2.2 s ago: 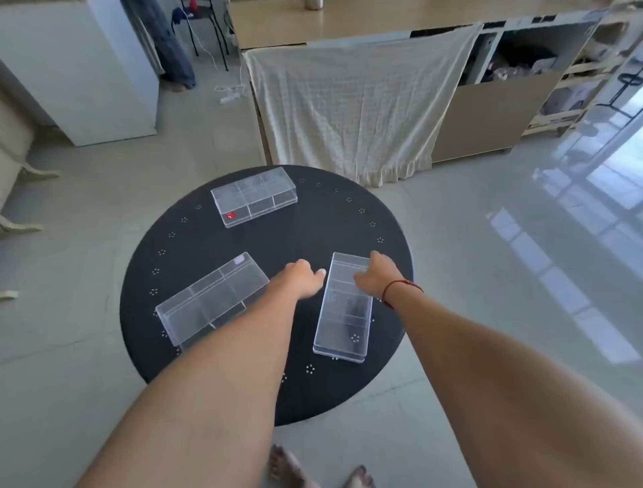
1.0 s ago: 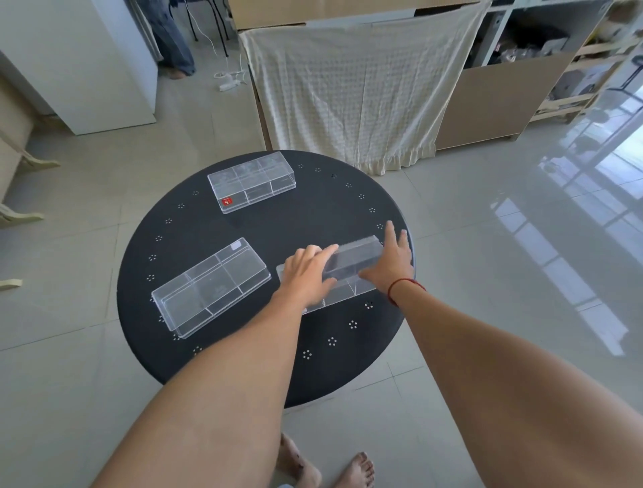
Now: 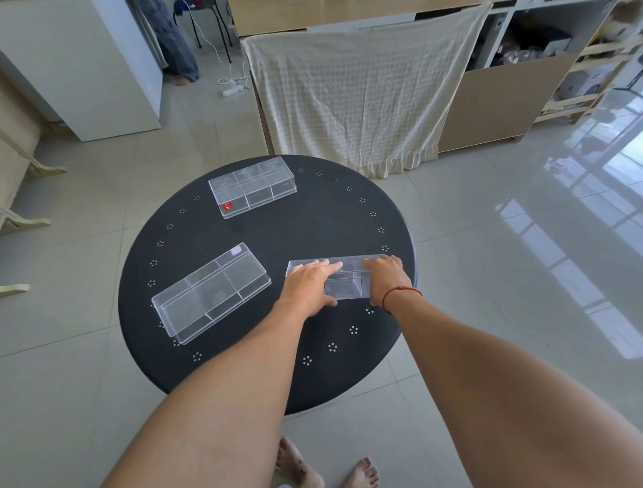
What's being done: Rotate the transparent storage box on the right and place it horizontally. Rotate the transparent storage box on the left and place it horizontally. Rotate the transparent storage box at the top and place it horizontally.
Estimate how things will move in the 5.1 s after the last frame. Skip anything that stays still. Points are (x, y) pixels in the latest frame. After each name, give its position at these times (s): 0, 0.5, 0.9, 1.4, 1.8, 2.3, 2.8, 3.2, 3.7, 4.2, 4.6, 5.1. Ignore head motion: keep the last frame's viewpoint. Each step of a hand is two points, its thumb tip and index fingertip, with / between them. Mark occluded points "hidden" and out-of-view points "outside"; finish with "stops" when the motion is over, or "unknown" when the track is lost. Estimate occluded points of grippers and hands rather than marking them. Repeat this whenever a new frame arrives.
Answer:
transparent storage box: (211, 293) (211, 293) (211, 293) (213, 288) (220, 285) (224, 288) (218, 265) (231, 281) (233, 292) (233, 287) (238, 297) (238, 297)
left hand: (337, 301)/(339, 258) (330, 294)/(339, 268) (334, 291)/(344, 273) (223, 283)/(197, 269) (194, 290)/(190, 272) (191, 283)/(155, 277) (190, 280)/(162, 240) (193, 273)/(182, 270) (203, 307)/(201, 298) (202, 294)/(204, 300) (210, 218)/(204, 208) (221, 194)/(220, 190)
right hand: (375, 292)/(367, 265) (387, 303)/(370, 270) (387, 302)/(374, 270) (270, 280)/(271, 252) (233, 274)/(252, 253) (232, 260)/(270, 248) (230, 228)/(250, 236) (246, 260)/(257, 264) (261, 292)/(256, 284) (248, 285)/(252, 276) (238, 218)/(247, 207) (249, 189)/(252, 193)

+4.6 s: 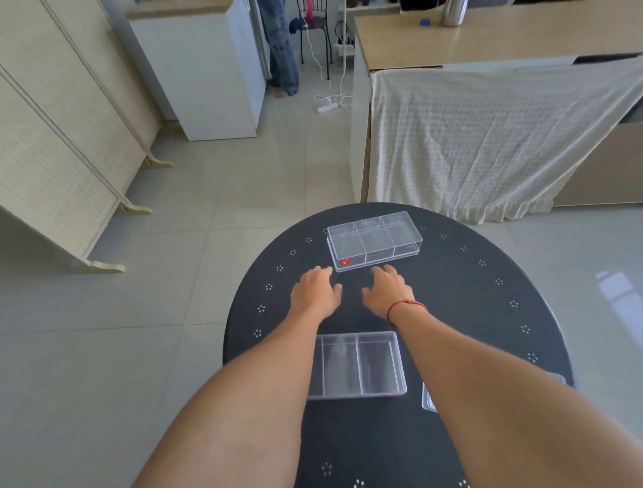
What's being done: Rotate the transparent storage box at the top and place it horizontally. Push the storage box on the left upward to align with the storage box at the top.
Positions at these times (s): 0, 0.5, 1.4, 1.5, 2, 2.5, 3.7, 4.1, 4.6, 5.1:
transparent storage box: (374, 240) (369, 239) (362, 281) (361, 279) (358, 266) (353, 280) (350, 224) stops
left hand: (336, 282)/(328, 266) (346, 251)/(342, 243) (336, 270)/(312, 262) (335, 266)/(312, 260) (330, 252)/(318, 241) (339, 280)/(324, 268) (333, 224)/(331, 219) (337, 219)/(332, 212) (334, 258)/(319, 248) (321, 359)/(283, 340)
right hand: (366, 288)/(373, 273) (377, 250)/(376, 253) (371, 279)/(422, 266) (372, 280)/(421, 260) (373, 245)/(399, 235) (377, 278)/(390, 267) (366, 230)/(366, 215) (365, 226)/(369, 211) (376, 271)/(384, 266) (381, 373)/(394, 341)

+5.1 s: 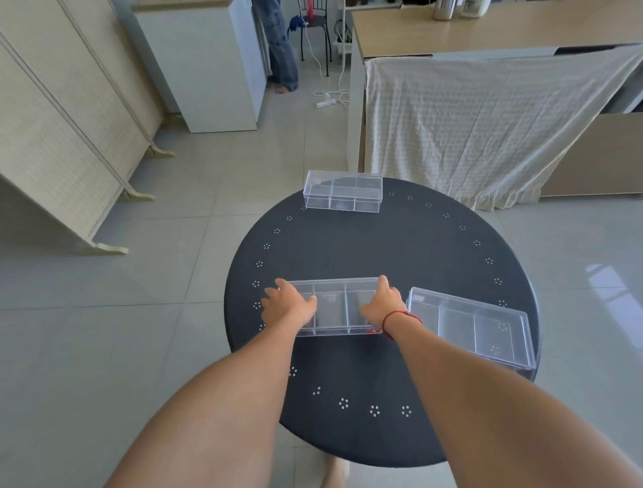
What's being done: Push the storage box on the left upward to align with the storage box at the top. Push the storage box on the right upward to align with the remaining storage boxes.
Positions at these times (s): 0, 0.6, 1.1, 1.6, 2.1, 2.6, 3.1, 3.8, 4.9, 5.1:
transparent storage box: (469, 327) (469, 327) (469, 327) (469, 327) (469, 327) (469, 327) (469, 327) (461, 328) (339, 267) (337, 258)
transparent storage box: (333, 307) (336, 266) (342, 247) (339, 232) (339, 222) (339, 218) stops
left hand: (311, 298)/(277, 284) (330, 268)/(307, 248) (337, 247)/(322, 233) (332, 231)/(320, 220) (329, 222)/(320, 210) (331, 219)/(322, 208) (346, 218)/(336, 207) (442, 306)/(409, 287) (341, 271)/(320, 254) (337, 262)/(319, 244)
right hand: (365, 309)/(377, 286) (361, 278)/(378, 251) (364, 254)/(358, 237) (361, 242)/(353, 223) (360, 230)/(352, 211) (361, 225)/(354, 208) (380, 223)/(378, 213) (491, 326)/(525, 325) (365, 274)/(364, 269) (358, 265)/(359, 255)

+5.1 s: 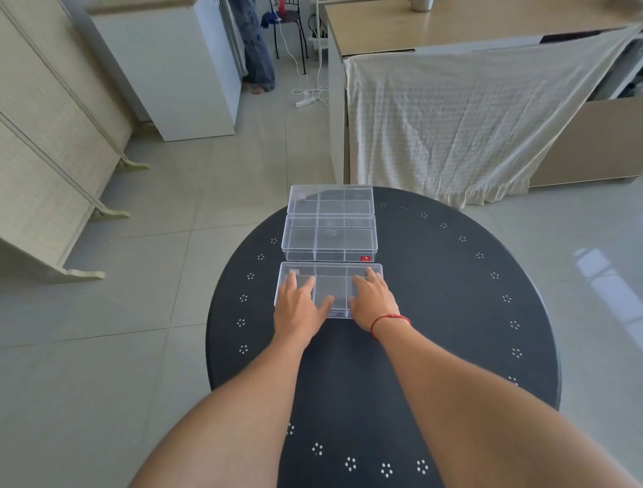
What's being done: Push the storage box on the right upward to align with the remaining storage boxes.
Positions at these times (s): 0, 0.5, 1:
transparent storage box: (331, 290) (324, 275) (326, 271)
left hand: (331, 294)/(309, 273) (329, 283)/(307, 259) (330, 278)/(307, 256)
right hand: (355, 296)/(355, 283) (349, 284)/(351, 268) (350, 282)/(352, 268)

